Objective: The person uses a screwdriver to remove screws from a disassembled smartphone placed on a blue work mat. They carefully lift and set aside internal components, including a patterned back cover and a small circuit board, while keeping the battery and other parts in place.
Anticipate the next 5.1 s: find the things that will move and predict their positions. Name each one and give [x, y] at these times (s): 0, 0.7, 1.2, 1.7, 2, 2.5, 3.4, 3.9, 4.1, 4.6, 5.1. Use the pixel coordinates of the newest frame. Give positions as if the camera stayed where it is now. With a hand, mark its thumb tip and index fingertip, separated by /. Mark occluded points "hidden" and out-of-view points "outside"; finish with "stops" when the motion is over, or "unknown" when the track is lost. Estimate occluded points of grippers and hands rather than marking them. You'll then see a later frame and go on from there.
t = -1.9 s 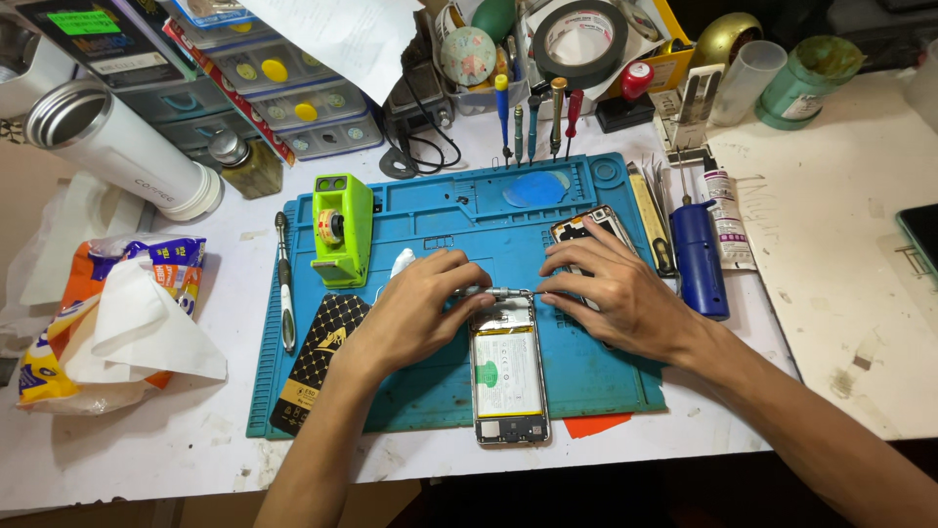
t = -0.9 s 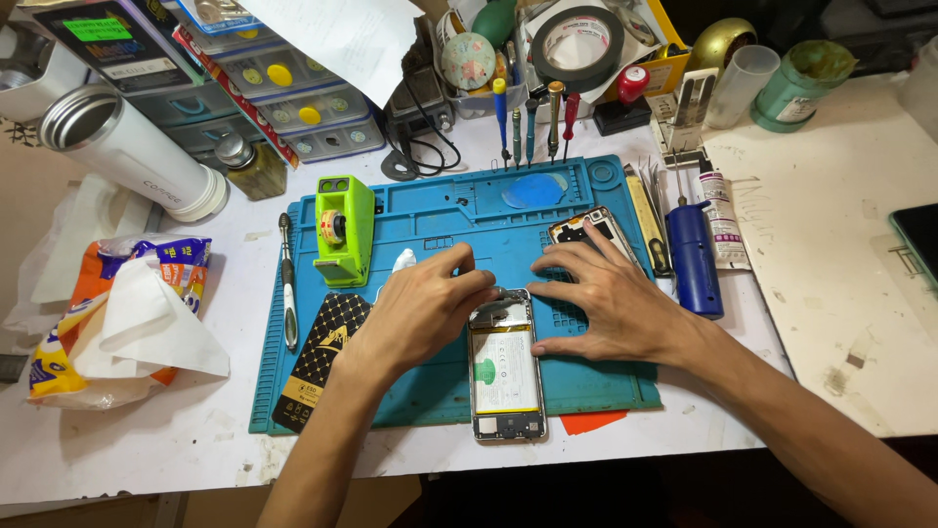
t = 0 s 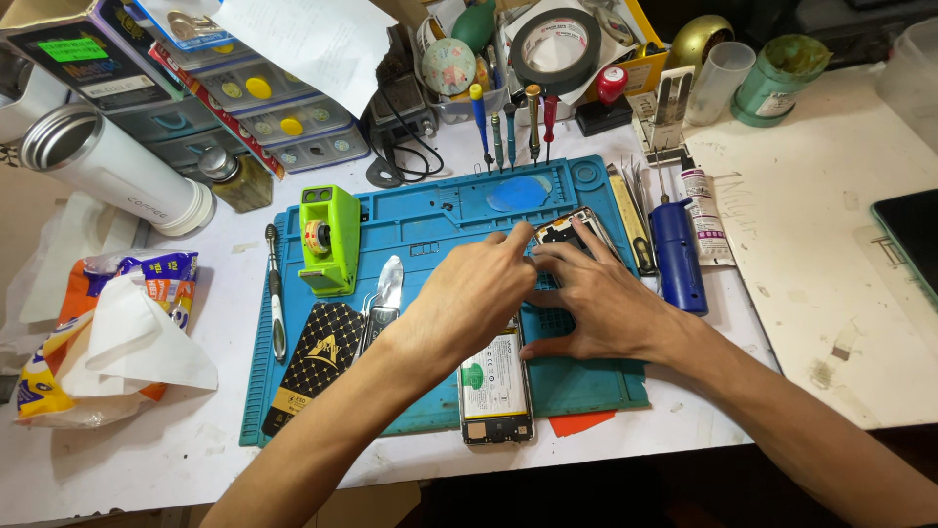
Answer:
silver precision screwdriver: hidden hidden hidden hidden hidden hidden hidden [473, 283] [476, 287] [478, 293] [472, 305]
left hand: [500, 280]/[516, 281] [496, 289]/[525, 265] [475, 291]/[503, 274] [486, 298]/[513, 272] [483, 295]/[513, 271] [484, 291]/[514, 270] [481, 288]/[502, 275] [471, 282]/[470, 277] [477, 290]/[475, 283] [483, 299]/[484, 293] [470, 299]/[474, 302]
right hand: [524, 357]/[532, 310] [523, 355]/[535, 313] [534, 351]/[533, 308] [533, 352]/[538, 312] [535, 351]/[546, 315] [535, 356]/[540, 310] [529, 355]/[534, 310] [528, 313]/[528, 294] [530, 305]/[532, 300] [529, 302]/[525, 299] [518, 349]/[515, 297]

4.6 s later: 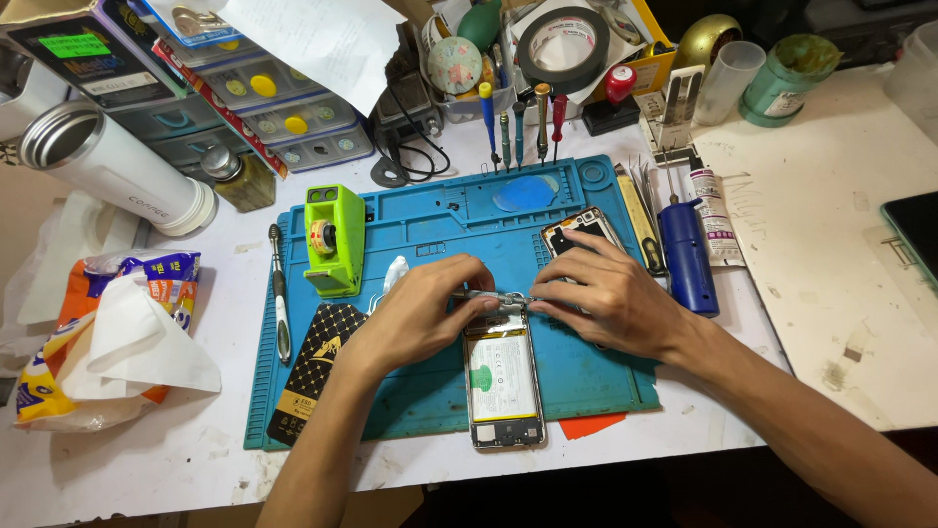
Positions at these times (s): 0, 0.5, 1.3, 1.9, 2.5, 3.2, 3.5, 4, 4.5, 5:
silver precision screwdriver: [487, 295] [481, 307] [454, 346] [465, 355] [469, 348] [466, 353] [465, 347] [473, 359] [470, 356] [465, 352]
left hand: [492, 301]/[493, 295] [480, 302]/[483, 304] [453, 356]/[432, 354] [461, 368]/[444, 369] [470, 363]/[451, 374] [466, 366]/[449, 368] [466, 354]/[453, 347] [482, 370]/[460, 367] [475, 367]/[458, 376] [468, 361]/[451, 361]
right hand: [538, 305]/[534, 301] [528, 352]/[524, 299] [522, 352]/[513, 288] [516, 338]/[509, 294] stops

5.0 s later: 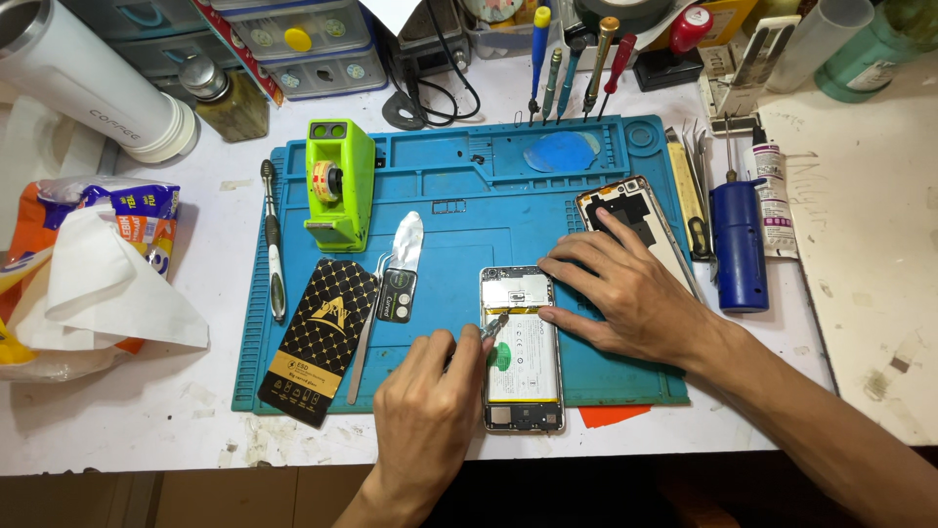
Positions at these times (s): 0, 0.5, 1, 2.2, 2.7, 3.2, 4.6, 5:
silver precision screwdriver: [488, 331] [490, 333] [486, 327] [431, 217] [424, 216] [458, 247] [431, 263] [430, 263]
small metal board cover plate: [516, 290] [516, 290] [515, 281] [487, 219] [466, 226] stops
left hand: [492, 341]/[471, 339] [496, 344]/[473, 356] [490, 340]/[474, 340] [455, 223]/[458, 228] [440, 229]/[437, 224] [466, 255]/[446, 247] [440, 269]/[421, 266] [440, 269]/[421, 266]
right hand: [542, 315]/[540, 265] [536, 314]/[534, 265] [537, 294]/[533, 268] [551, 273]/[546, 249] [555, 280]/[551, 266] [535, 332]/[516, 290] [527, 335]/[485, 246] [528, 332]/[484, 235]

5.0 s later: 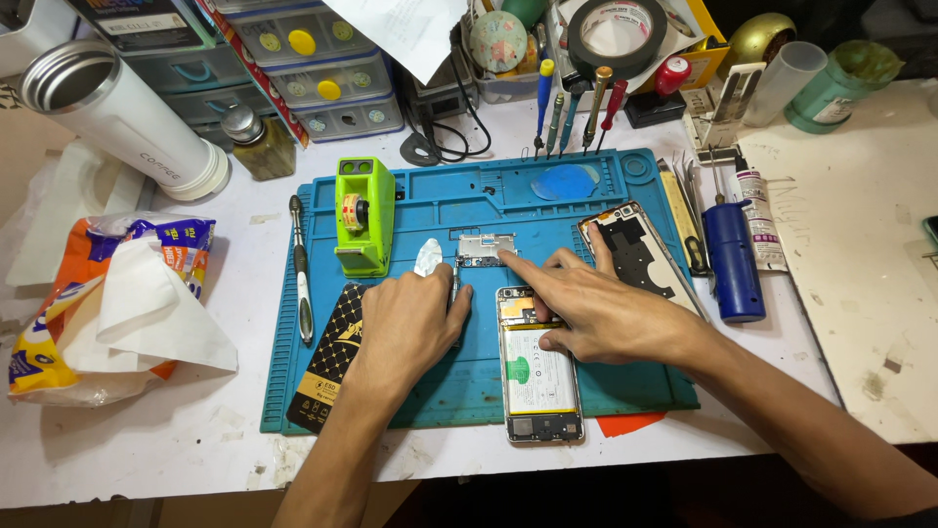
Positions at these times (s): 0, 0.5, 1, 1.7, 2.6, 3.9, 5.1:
right hand: [548, 346]/[504, 258] [537, 363]/[508, 254] [539, 365]/[506, 241] [541, 364]/[509, 233] [538, 364]/[515, 231] [550, 373]/[514, 232] [557, 304]/[507, 259]

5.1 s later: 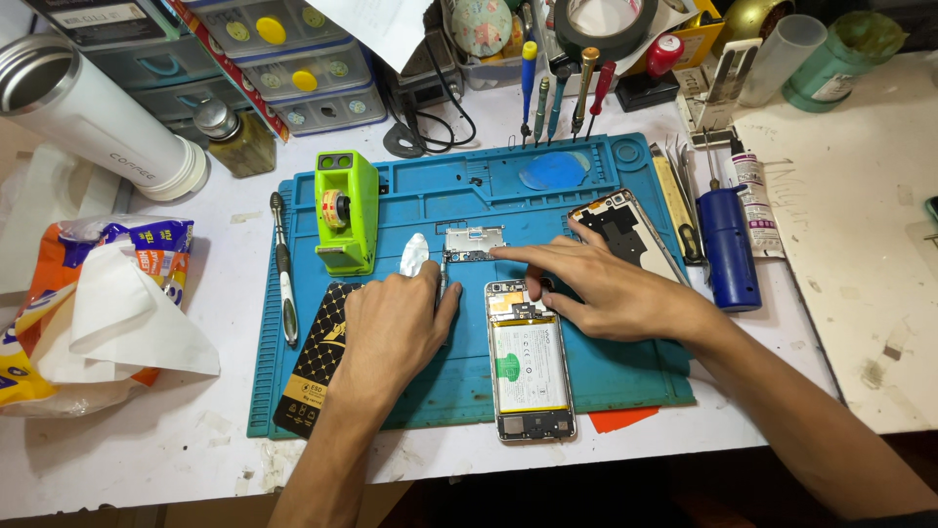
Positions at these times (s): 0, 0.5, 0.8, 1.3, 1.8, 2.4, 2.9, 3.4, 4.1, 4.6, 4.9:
opened smartphone with exposed battery: [528, 361] [528, 361] [528, 361] [531, 363] [530, 360] [532, 358] [547, 280] [539, 290] stops
silver precision screwdriver: [443, 279] [443, 279] [443, 282] [455, 301] stops
left hand: [456, 284]/[429, 286] [452, 286]/[432, 287] [453, 287]/[430, 289] [475, 332]/[456, 331] [553, 392]/[489, 392] [531, 380]/[503, 387] [545, 308]/[542, 287] [533, 310]/[536, 302] [528, 309]/[534, 310] [529, 303]/[535, 308] [530, 302]/[538, 309]
right hand: [544, 298]/[491, 254] [560, 320]/[498, 280] [574, 310]/[506, 277] [565, 397]/[498, 292] [564, 410]/[487, 287] [554, 347]/[498, 260] [570, 342]/[544, 273] [568, 344]/[537, 289] stops

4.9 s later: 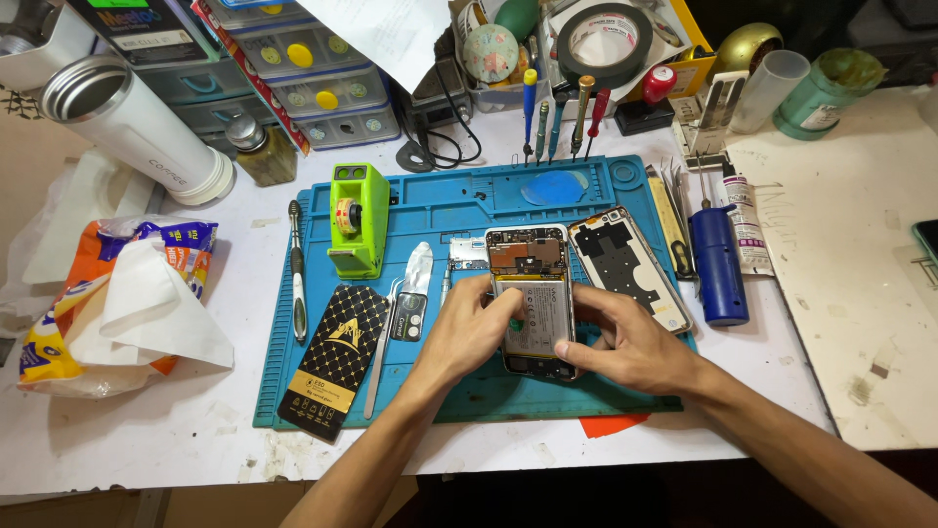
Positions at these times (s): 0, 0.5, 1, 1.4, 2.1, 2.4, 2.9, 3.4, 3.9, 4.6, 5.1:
opened smartphone with exposed battery: [532, 301] [531, 301] [532, 301] [530, 304] [530, 304] [529, 305] [531, 302] [530, 304] [556, 271] [578, 279] [572, 291]
left hand: [520, 304]/[528, 312] [521, 307]/[525, 313] [517, 311]/[525, 312] [515, 309]/[521, 314] [513, 313]/[521, 317] [520, 313]/[524, 316] [518, 313]/[528, 312] [518, 308]/[524, 314] [487, 289]/[494, 253] [550, 304]/[546, 292] [537, 299]/[537, 295]
right hand: [560, 352]/[535, 296] [558, 352]/[533, 298] [559, 354]/[533, 300] [558, 354]/[534, 304] [557, 354]/[533, 304] [558, 355]/[533, 302] [561, 353]/[536, 302] [557, 354]/[533, 302] [565, 332]/[553, 276] [569, 334]/[580, 290] [565, 338]/[574, 304]

